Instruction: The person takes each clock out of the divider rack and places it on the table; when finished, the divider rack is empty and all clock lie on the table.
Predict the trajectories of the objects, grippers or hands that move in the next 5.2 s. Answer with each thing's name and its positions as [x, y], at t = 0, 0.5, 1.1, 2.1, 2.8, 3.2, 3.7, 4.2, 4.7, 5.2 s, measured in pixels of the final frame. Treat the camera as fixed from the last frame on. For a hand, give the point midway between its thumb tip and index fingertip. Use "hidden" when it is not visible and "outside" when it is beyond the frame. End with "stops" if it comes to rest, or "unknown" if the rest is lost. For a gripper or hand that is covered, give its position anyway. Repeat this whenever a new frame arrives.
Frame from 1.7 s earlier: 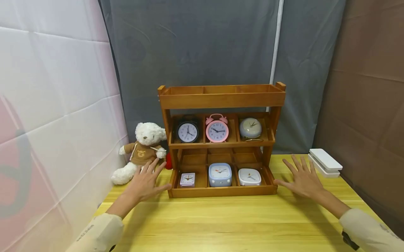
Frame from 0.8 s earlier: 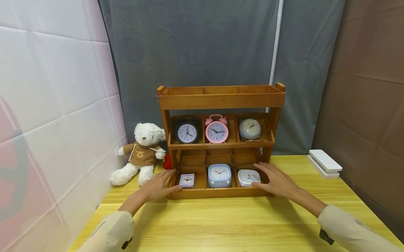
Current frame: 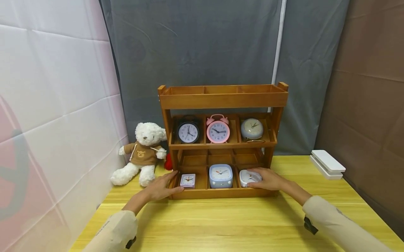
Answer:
white rounded square clock: [250, 178] [250, 178] [251, 175] [286, 169] [286, 176] [284, 175] [282, 168] stops
right hand: [238, 177] [237, 179] [237, 175] [271, 169] [271, 175] [272, 175] [270, 169] [269, 167] [266, 165] [249, 169]

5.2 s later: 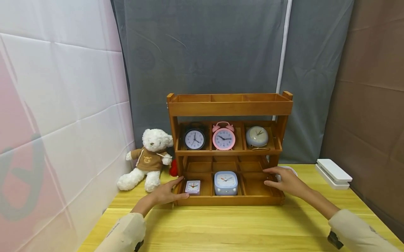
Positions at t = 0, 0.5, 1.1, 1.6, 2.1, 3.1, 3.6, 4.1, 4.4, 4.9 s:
light blue square clock: [225, 183] [225, 183] [226, 183] [225, 182] [231, 178] [282, 175] [302, 186] [310, 190] [315, 186] [315, 177]
right hand: [254, 176] [235, 177] [216, 183] [214, 185] [220, 179] [271, 176] [290, 185] [298, 189] [306, 186] [307, 177]

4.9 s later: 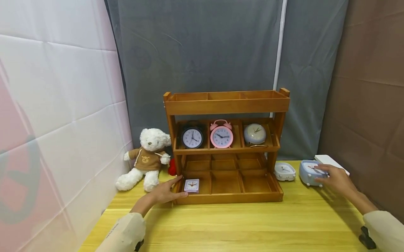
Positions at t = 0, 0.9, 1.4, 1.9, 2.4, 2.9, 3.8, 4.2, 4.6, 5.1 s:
light blue square clock: [313, 173] [305, 167] stops
right hand: [305, 173] [298, 169] [298, 169] [288, 168] [269, 171] [248, 172] [204, 175] [189, 180] [182, 186] [184, 185]

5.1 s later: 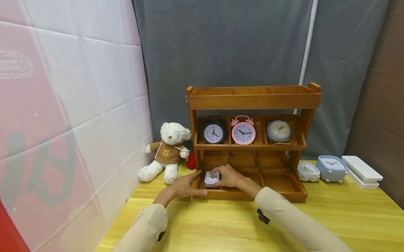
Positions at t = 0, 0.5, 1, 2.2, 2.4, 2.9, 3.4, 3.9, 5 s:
small lilac square clock: [212, 178] [222, 175] [247, 176] [311, 175] [317, 181] [316, 191] [314, 187] stops
right hand: [203, 180] [212, 175] [236, 176] [298, 175] [304, 180] [303, 191] [302, 187] [300, 182] [283, 135]

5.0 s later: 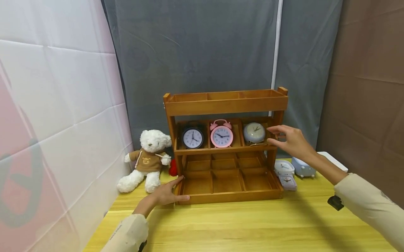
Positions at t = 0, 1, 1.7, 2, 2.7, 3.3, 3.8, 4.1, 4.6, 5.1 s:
gray round clock with gold stand: [254, 133] [254, 133] [261, 129] [273, 131] [307, 161] [315, 183] [313, 187] [313, 187] [314, 188] [311, 184]
right hand: [258, 136] [240, 132] [247, 129] [259, 132] [292, 160] [300, 180] [299, 184] [300, 183] [303, 185] [301, 181]

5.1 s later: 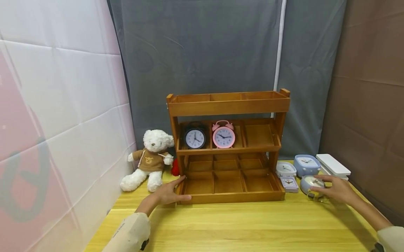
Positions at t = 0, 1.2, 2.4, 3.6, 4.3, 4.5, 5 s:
pink twin-bell alarm clock: [223, 137] [223, 137] [224, 137] [227, 135] [248, 143] [258, 146] [281, 161]
right hand: [303, 182] [277, 157] [223, 135] [223, 130] [245, 137] [254, 141] [277, 156]

